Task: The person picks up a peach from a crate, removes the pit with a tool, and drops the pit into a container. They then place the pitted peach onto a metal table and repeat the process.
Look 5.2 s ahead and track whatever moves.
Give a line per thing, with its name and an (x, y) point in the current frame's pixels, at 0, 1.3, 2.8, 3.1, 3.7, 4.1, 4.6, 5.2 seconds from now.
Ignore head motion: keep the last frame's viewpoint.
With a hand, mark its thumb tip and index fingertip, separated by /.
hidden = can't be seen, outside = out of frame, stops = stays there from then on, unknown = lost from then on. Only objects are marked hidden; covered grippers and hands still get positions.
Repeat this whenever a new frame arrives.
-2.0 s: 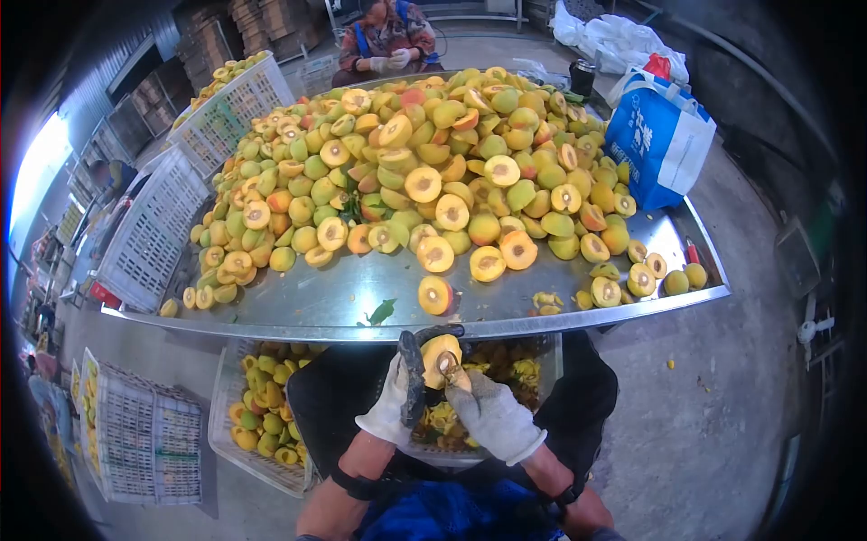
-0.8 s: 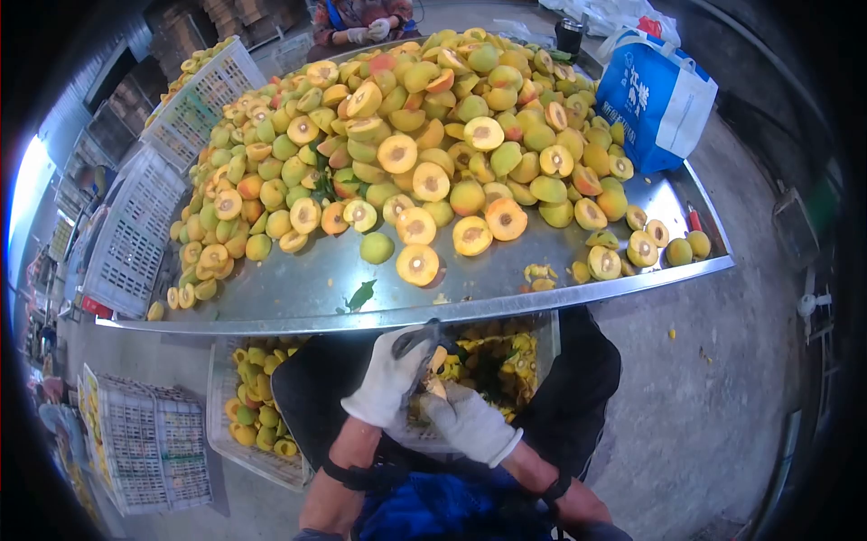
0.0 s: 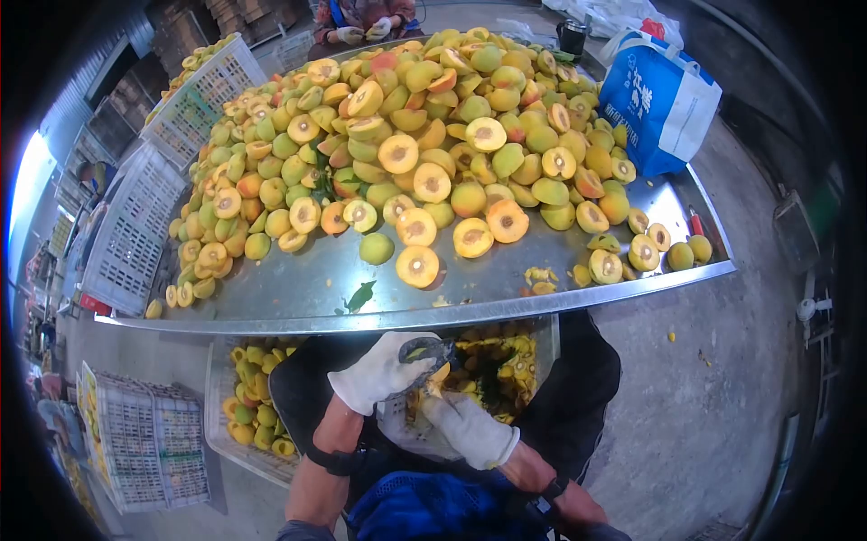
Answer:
metal pitting tool: (429, 387) (430, 401) (475, 385) (425, 372) (417, 371) (430, 388) (428, 387) (423, 397)
yellow peach half: (438, 372) (439, 390) hidden hidden hidden hidden hidden hidden
red-blushed peach half: (417, 265) (417, 265) (412, 267) (377, 341) (408, 359) (426, 367) (415, 369) (427, 379)
left hand: (434, 363)/(441, 342) (446, 366)/(455, 363) (415, 284)/(397, 251) (351, 325)/(373, 305) (388, 349)/(405, 335) (424, 351)/(432, 341) (403, 365)/(426, 347) (427, 354)/(434, 354)
right hand: (429, 412)/(420, 416) (437, 414)/(432, 435) (472, 393)/(461, 396) (422, 412)/(426, 402) (418, 397)/(421, 395) (426, 402)/(429, 404) (425, 407)/(420, 418) (420, 409)/(419, 428)

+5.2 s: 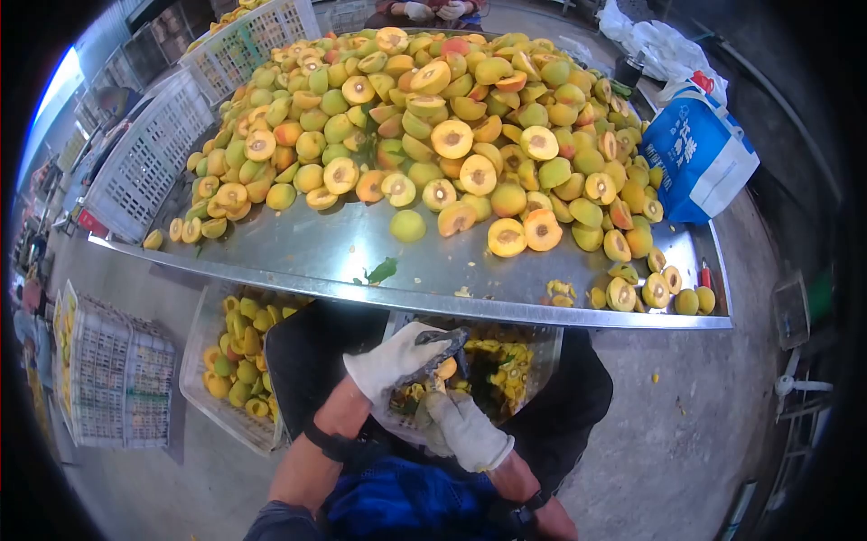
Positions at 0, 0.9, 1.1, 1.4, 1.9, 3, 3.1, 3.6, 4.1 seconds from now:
metal pitting tool: (436, 384) (443, 387) (444, 383) (446, 373) (447, 376) (425, 387) (409, 385) (412, 381) (407, 390)
red-blushed peach half: (444, 367) (452, 379) (455, 375) (390, 355) hidden hidden hidden hidden hidden
green peach half: (408, 226) (408, 226) (408, 226) (408, 226) (408, 226) (399, 362) (398, 362) (412, 360) (422, 369)
left hand: (453, 341)/(455, 343) (457, 366)/(468, 364) (449, 346)/(466, 352) (346, 311)/(401, 320) (356, 262)/(348, 225) (350, 336)/(395, 337) (355, 340)/(397, 340) (394, 349)/(398, 338) (413, 368)/(423, 360)
right hand: (433, 396)/(424, 415) (454, 398)/(439, 431) (455, 397)/(442, 431) (455, 395)/(440, 410) (448, 390)/(441, 402) (423, 417)/(425, 407) (409, 411)/(415, 399) (399, 397)/(403, 392) (402, 402)/(403, 420)

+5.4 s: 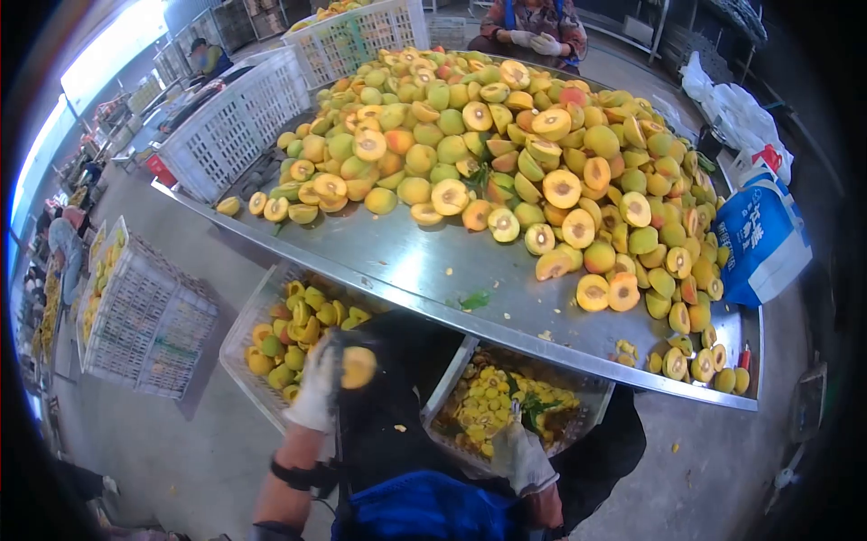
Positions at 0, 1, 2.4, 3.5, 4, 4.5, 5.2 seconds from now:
metal pitting tool: (516, 411) (498, 381) (488, 397) (511, 425) (505, 411) (504, 420) (471, 397)
yellow peach half: (427, 214) (435, 288) (488, 373) (472, 381) hidden hidden hidden
large yellow peach half: (450, 196) (465, 270) (447, 280) (447, 280) (447, 280) (457, 283) (468, 380)
left hand: (334, 338)/(358, 339) (440, 296)/(436, 265) (479, 366)/(488, 365) (433, 340)/(482, 354) (271, 336)/(263, 319) (459, 290)/(446, 266) (456, 387)/(453, 355)
right hand: (515, 426)/(498, 439) (483, 413)/(481, 405) (480, 410)/(478, 405) (514, 431)/(497, 459) (503, 421)/(487, 436) (501, 425)/(487, 437) (459, 429)/(465, 414)

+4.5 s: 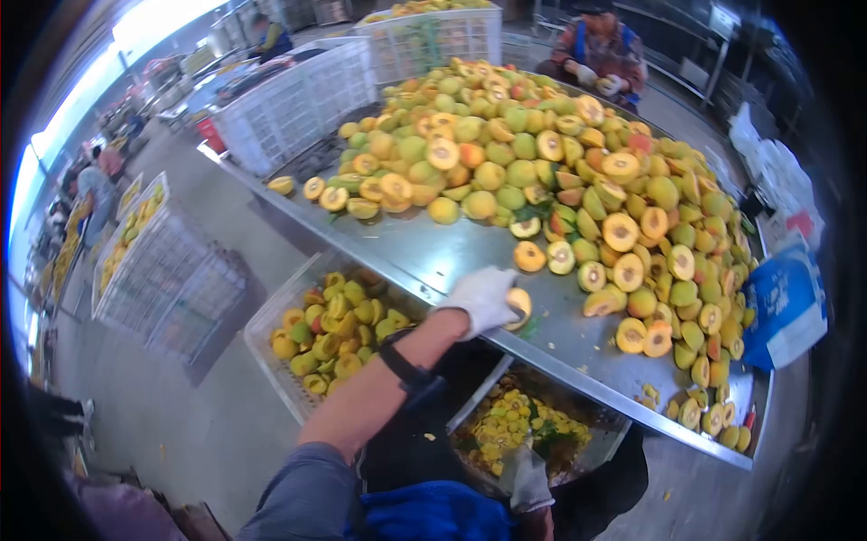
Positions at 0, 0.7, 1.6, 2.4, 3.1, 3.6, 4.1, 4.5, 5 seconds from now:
metal pitting tool: (527, 444) (512, 419) (512, 427) (520, 431) (525, 438) (516, 432) (532, 444) (548, 437) (536, 444)
large yellow peach half: (515, 307) (511, 402) (521, 409) (531, 414) (540, 430) (525, 418) (531, 429) (411, 356) hidden
left hand: (517, 314)/(506, 289) (499, 408)/(501, 376) (522, 403)/(524, 383) (525, 412)/(531, 391) (546, 416)/(550, 409) (514, 389)/(528, 398) (518, 377)/(552, 401) (407, 347)/(409, 334) (535, 260)/(528, 234)
right hand: (524, 448)/(508, 458) (496, 447)/(503, 434) (503, 442)/(497, 437) (511, 444)/(498, 462) (519, 449)/(500, 466) (508, 449)/(493, 459) (542, 462)/(524, 487) (545, 450)/(528, 461) (532, 452)/(520, 458)

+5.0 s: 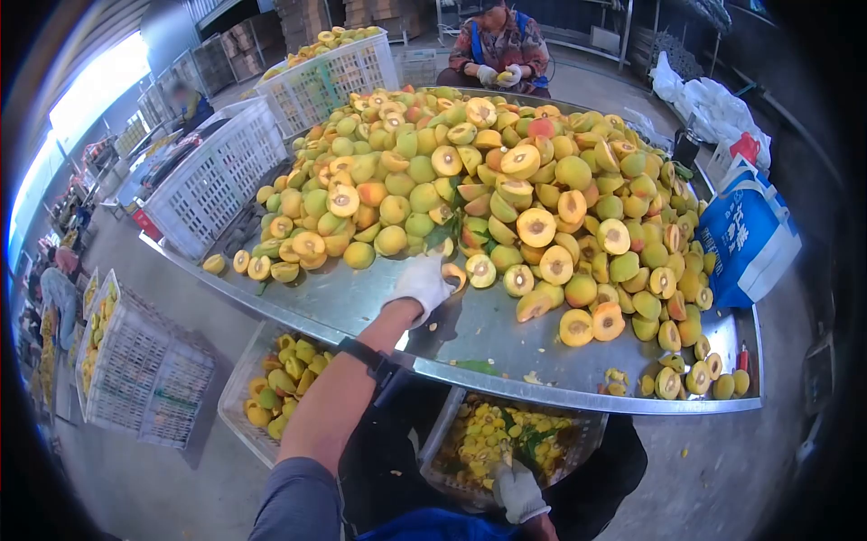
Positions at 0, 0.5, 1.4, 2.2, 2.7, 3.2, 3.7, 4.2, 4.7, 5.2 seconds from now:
metal pitting tool: (507, 457) (496, 452) (480, 449) (484, 448) (477, 449) (473, 451) (472, 447) (473, 446) (467, 448) (475, 448)
small orange peach half: (451, 277) (442, 408) (480, 431) (472, 434) (480, 432) (470, 437) (466, 435) (471, 433) (465, 437) (474, 434)
left hand: (451, 282)/(439, 258) (427, 398)/(444, 380) (468, 426)/(477, 415) (454, 418)/(462, 413) (462, 419)/(477, 415) (455, 410)/(475, 415) (460, 427)/(471, 416) (456, 426)/(473, 415) (452, 419)/(469, 417) (462, 429)/(474, 416)
right hand: (503, 466)/(496, 473) (491, 470)/(483, 473) (474, 468)/(475, 456) (479, 469)/(478, 462) (470, 465)/(469, 457) (469, 468)/(469, 458) (468, 467)/(467, 459) (467, 462)/(460, 462) (463, 464)/(458, 460) (471, 463)/(468, 459)

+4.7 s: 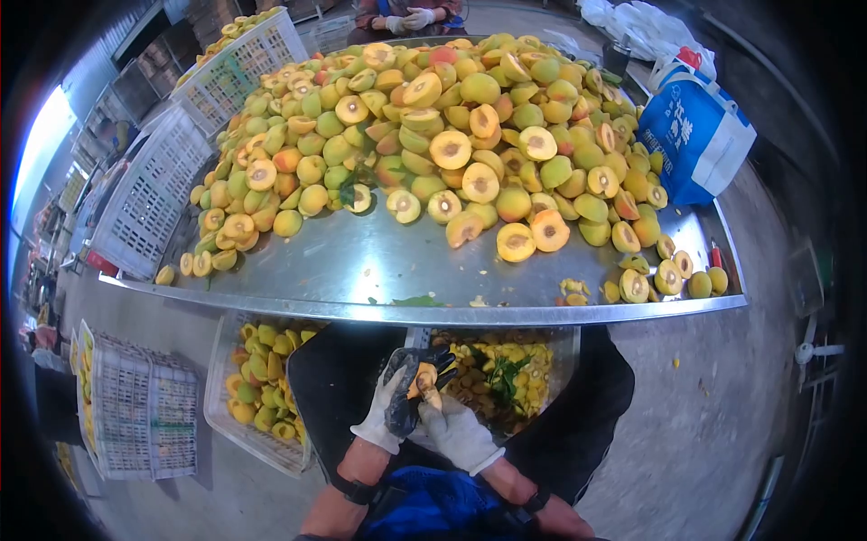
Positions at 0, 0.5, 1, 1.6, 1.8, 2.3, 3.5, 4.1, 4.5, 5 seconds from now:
left hand: (403, 362)/(422, 357) (411, 370)/(426, 355) (411, 361)/(425, 352) (426, 367)/(431, 358) (432, 371)/(436, 362) (428, 358)/(439, 364) (419, 353)/(437, 356) (420, 349)/(437, 364) (416, 347)/(429, 366) (438, 366)/(437, 357)
right hand: (427, 409)/(424, 405) (434, 405)/(433, 402) (430, 404)/(424, 403) (428, 411)/(427, 418) (428, 411)/(425, 424) (428, 409)/(430, 418) (431, 408)/(428, 419) (430, 407)/(425, 423) (426, 412)/(430, 414) (419, 420)/(416, 420)

